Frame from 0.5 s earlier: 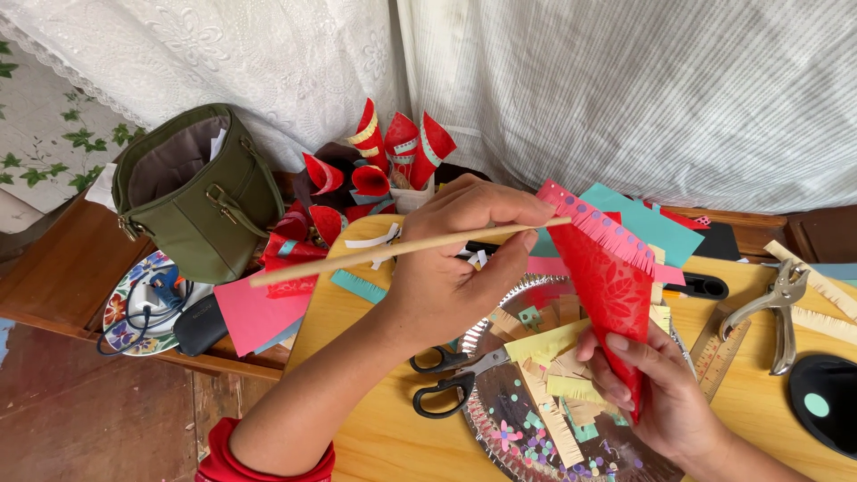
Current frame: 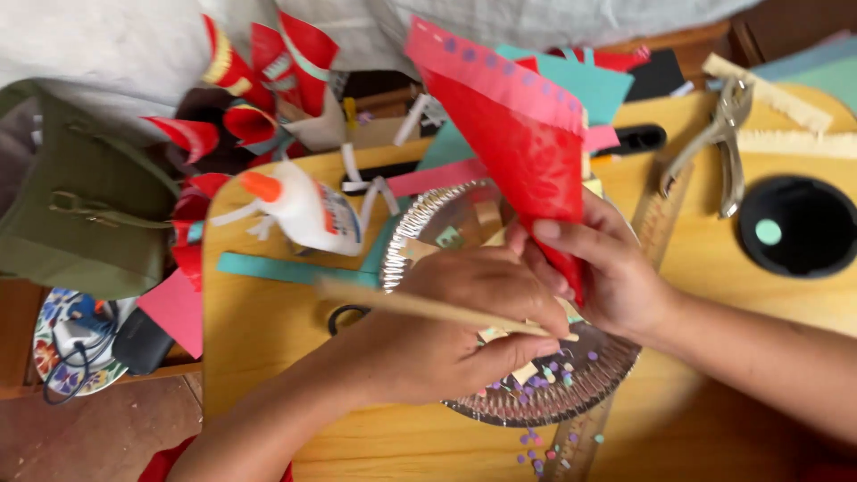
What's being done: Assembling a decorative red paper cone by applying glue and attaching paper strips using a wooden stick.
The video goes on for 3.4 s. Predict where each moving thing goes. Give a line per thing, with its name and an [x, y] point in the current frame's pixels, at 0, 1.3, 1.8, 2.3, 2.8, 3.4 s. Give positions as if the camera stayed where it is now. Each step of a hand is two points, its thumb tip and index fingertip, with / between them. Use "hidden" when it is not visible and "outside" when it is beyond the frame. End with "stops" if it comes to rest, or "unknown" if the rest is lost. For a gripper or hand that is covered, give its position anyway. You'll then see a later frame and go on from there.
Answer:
red paper cone with pink fringe: [520, 150] [506, 161] [499, 171] [499, 166] [498, 169] [495, 174]
wooden stick: [442, 311] [269, 325] [82, 246] [195, 253] [295, 309] [264, 321]
left hand: [556, 337]/[559, 334] [483, 288]/[489, 285] [264, 128]/[266, 115] [297, 138]/[289, 130] [292, 140]/[319, 160] [295, 125]/[299, 172]
right hand: [540, 229]/[517, 243] [540, 248]/[520, 240] [530, 243]/[504, 268] [527, 240]/[503, 266] [526, 245]/[505, 269] [525, 250]/[501, 274]

